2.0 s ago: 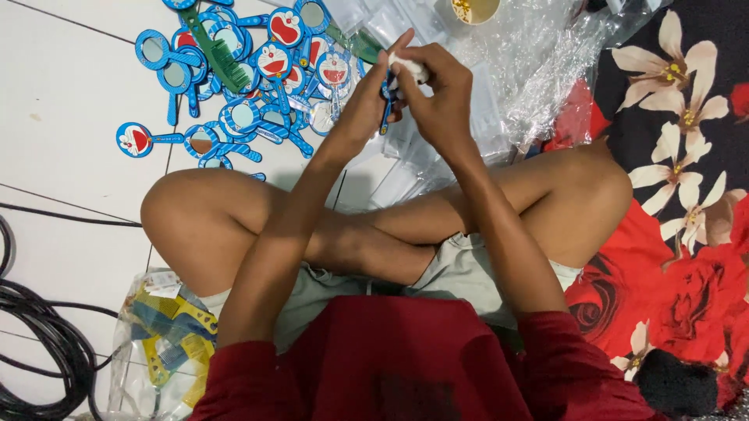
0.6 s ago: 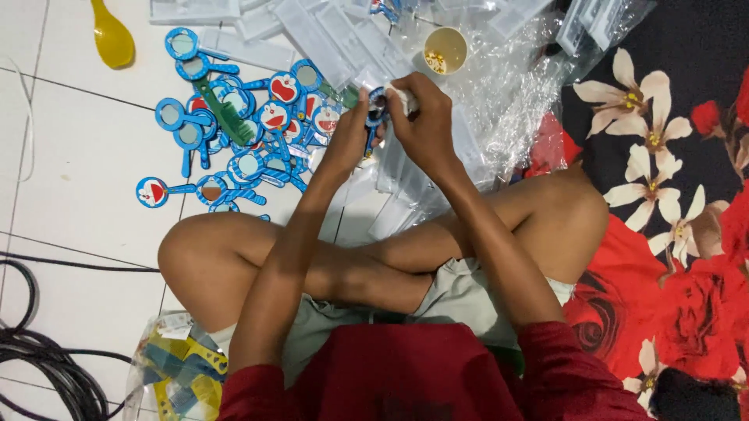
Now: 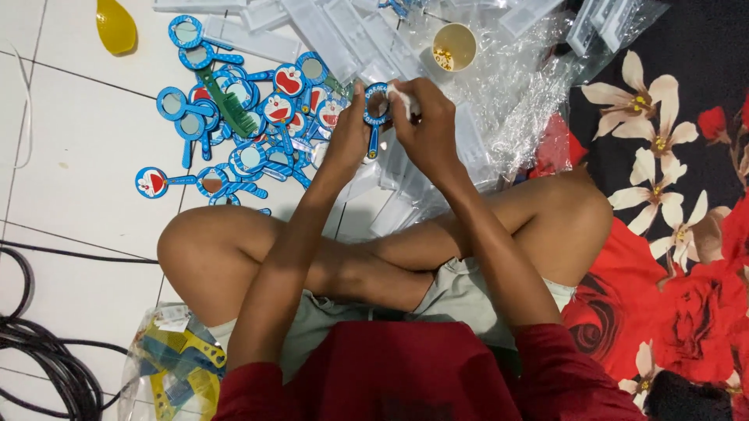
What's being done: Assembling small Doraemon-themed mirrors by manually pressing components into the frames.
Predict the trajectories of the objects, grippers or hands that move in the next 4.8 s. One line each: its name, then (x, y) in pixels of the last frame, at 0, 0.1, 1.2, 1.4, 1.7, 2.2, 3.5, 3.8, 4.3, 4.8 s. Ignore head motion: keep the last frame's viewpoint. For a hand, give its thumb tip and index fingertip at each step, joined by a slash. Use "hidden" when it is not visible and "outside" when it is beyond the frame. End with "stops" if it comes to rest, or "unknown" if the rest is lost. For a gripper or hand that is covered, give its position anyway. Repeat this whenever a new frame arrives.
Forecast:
blue Doraemon hand mirror: (376, 111) (374, 112) (369, 108) (373, 106) (375, 120) (374, 110) (362, 128) (363, 128) (373, 124) (377, 124)
small white cloth wad: (401, 99) (401, 103) (385, 128) (385, 127) (395, 116) (389, 122) (387, 130) (388, 128) (391, 123) (401, 115)
left hand: (356, 91)/(389, 106) (357, 80)/(398, 95) (347, 86)/(377, 65) (352, 89)/(383, 68) (367, 93)/(402, 77) (361, 91)/(399, 79) (349, 89)/(366, 64) (350, 90)/(365, 63) (369, 95)/(401, 82) (365, 95)/(398, 81)
right hand: (394, 92)/(397, 90) (393, 96)/(395, 92) (373, 126)/(378, 121) (372, 124)/(375, 118) (383, 109)/(383, 107) (377, 116)/(374, 114) (372, 122)/(375, 123) (373, 122)/(374, 121) (378, 117)/(377, 113) (387, 107)/(386, 104)

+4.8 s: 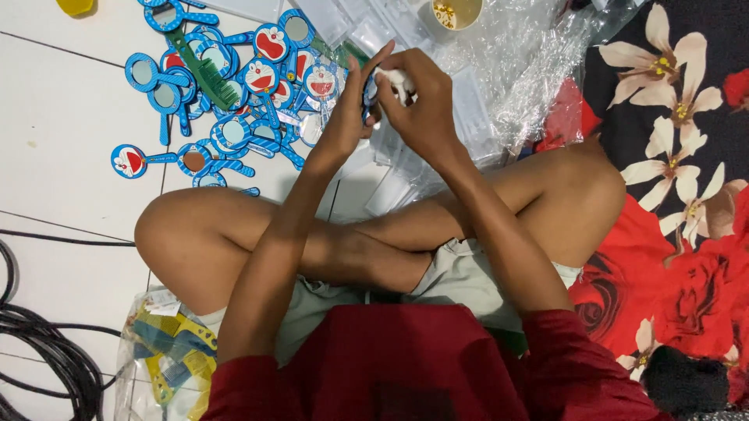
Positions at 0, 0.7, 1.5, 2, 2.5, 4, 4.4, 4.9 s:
blue Doraemon hand mirror: (370, 94) (371, 94) (368, 78) (373, 65) (369, 66) (379, 74) stops
small white cloth wad: (397, 83) (399, 83) (393, 67) (396, 58) (388, 60) (413, 59) (405, 60) (402, 62)
left hand: (355, 59)/(393, 42) (354, 58)/(402, 53) (362, 50)/(384, 68) (357, 48)/(387, 60) (353, 37)/(378, 76) (363, 62)/(388, 50) stops
right hand: (381, 73)/(380, 70) (385, 75)/(385, 72) (378, 55)/(379, 52) (379, 50)/(383, 43) (371, 54)/(371, 42) (393, 45)/(392, 37) (390, 52)/(388, 43) (388, 52)/(389, 45)

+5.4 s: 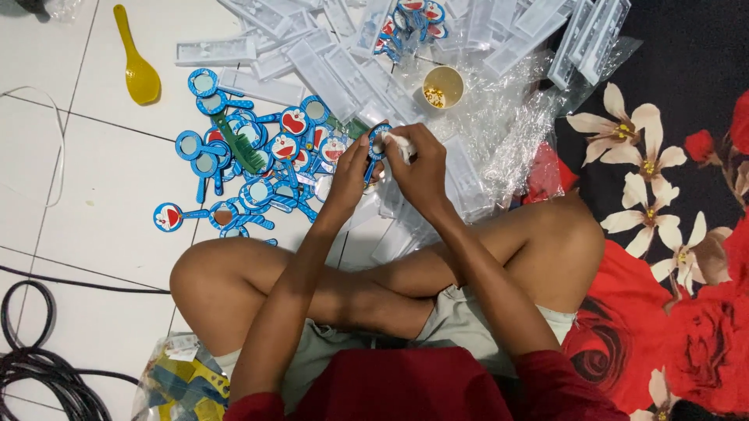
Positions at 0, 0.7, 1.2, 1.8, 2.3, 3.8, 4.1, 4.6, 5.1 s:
blue Doraemon hand mirror: (377, 146) (371, 141) (364, 133) (363, 133) (376, 133) (378, 141) (371, 137) (366, 137) (368, 131)
small white cloth wad: (399, 144) (394, 141) (381, 158) (382, 158) (391, 154) (382, 161) (382, 158) (367, 180) (378, 162)
left hand: (365, 134)/(387, 124) (353, 134)/(381, 142) (343, 131)/(369, 140) (342, 129)/(370, 136) (361, 132)/(381, 117) (352, 133)/(382, 125) (362, 132)/(371, 120) (353, 129)/(367, 117) (347, 134)/(360, 124)
right hand: (389, 137)/(390, 134) (383, 134)/(384, 131) (366, 154)/(366, 147) (368, 152)/(369, 147) (373, 147)/(378, 141) (365, 154)/(359, 146) (367, 153)/(363, 145) (352, 178)/(350, 169) (364, 161)/(363, 149)

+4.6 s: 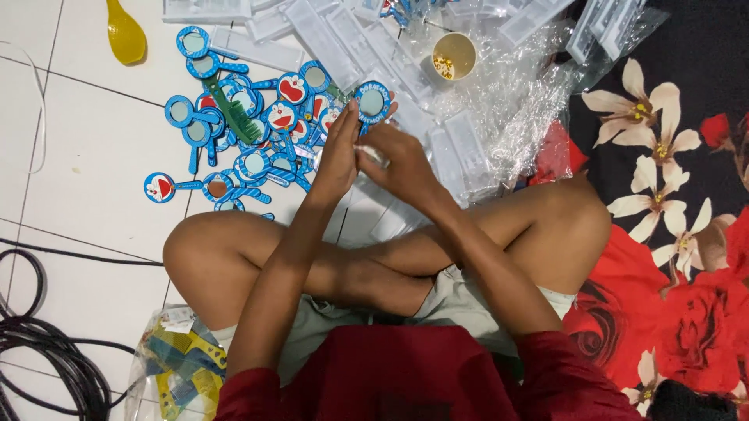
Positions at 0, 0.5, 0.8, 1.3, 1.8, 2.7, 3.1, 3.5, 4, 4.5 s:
blue Doraemon hand mirror: (371, 108) (373, 102) (374, 103) (363, 103) (366, 107) (385, 106) (384, 116) (389, 108) (389, 104) (386, 111)
small white cloth wad: (371, 154) (382, 136) (382, 138) (373, 152) (382, 150) (405, 116) (391, 121) (403, 122) (409, 115) (415, 106)
left hand: (358, 99)/(372, 86) (351, 104)/(364, 94) (356, 104)/(363, 92) (339, 96)/(380, 91) (359, 109)/(362, 87) (373, 111)/(389, 101) (373, 117)/(384, 101) (380, 114)/(391, 96) stops
right hand: (355, 152)/(353, 142) (368, 134)/(367, 121) (368, 135)/(364, 123) (354, 155)/(357, 147) (360, 156)/(362, 144) (392, 108)/(392, 103) (380, 117)/(379, 108) (389, 122)/(390, 111) (390, 114)/(397, 106) (400, 99)/(402, 92)

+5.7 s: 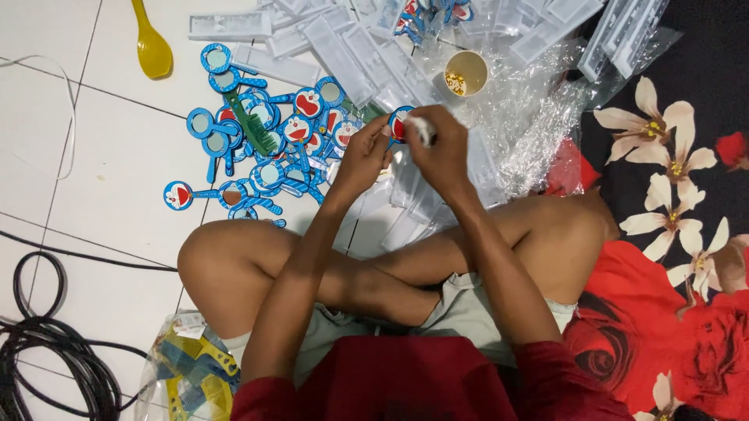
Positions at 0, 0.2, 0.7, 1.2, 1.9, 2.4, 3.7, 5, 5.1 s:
blue Doraemon hand mirror: (399, 127) (398, 127) (398, 125) (397, 128) (397, 130) (391, 129) (394, 128) (388, 167) (389, 168)
small white cloth wad: (420, 129) (416, 137) (423, 126) (419, 128) (414, 137) (413, 131) (410, 138) (418, 162) (422, 168)
left hand: (385, 128)/(402, 112) (383, 128)/(398, 111) (386, 126)/(401, 112) (385, 127)/(399, 115) (384, 127)/(401, 125) (377, 113)/(395, 135) (382, 116)/(395, 130) (386, 163)/(393, 156) (383, 166)/(393, 160)
right hand: (409, 123)/(410, 115) (402, 136)/(402, 127) (413, 120)/(414, 113) (408, 123)/(410, 114) (395, 134)/(403, 130) (405, 124)/(407, 119) (392, 135)/(399, 131) (401, 161)/(407, 153) (405, 166)/(408, 160)

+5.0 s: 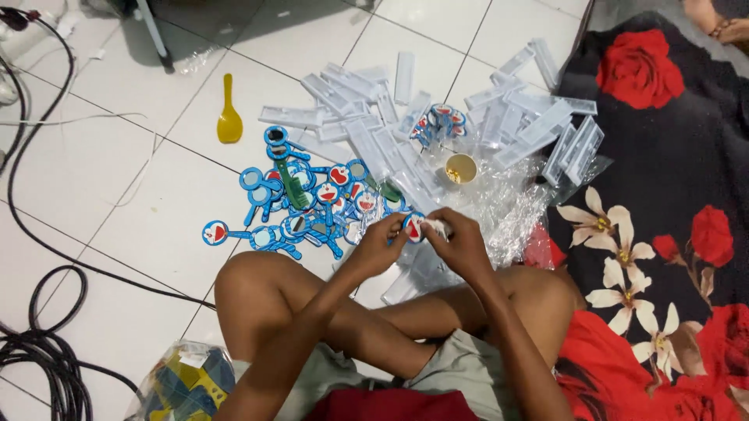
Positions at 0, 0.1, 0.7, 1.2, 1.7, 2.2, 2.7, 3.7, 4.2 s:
small white cloth wad: (435, 227) (438, 232) (431, 237) (430, 233) (435, 232) (425, 235) (423, 241) (427, 234) (421, 241)
right hand: (423, 225)/(427, 220) (425, 229)/(428, 225) (418, 235)/(423, 228) (420, 232)/(422, 226) (419, 230)/(422, 223) (415, 231)/(414, 221) (408, 242)/(412, 235) (418, 230)/(420, 224) (410, 239)/(411, 232)

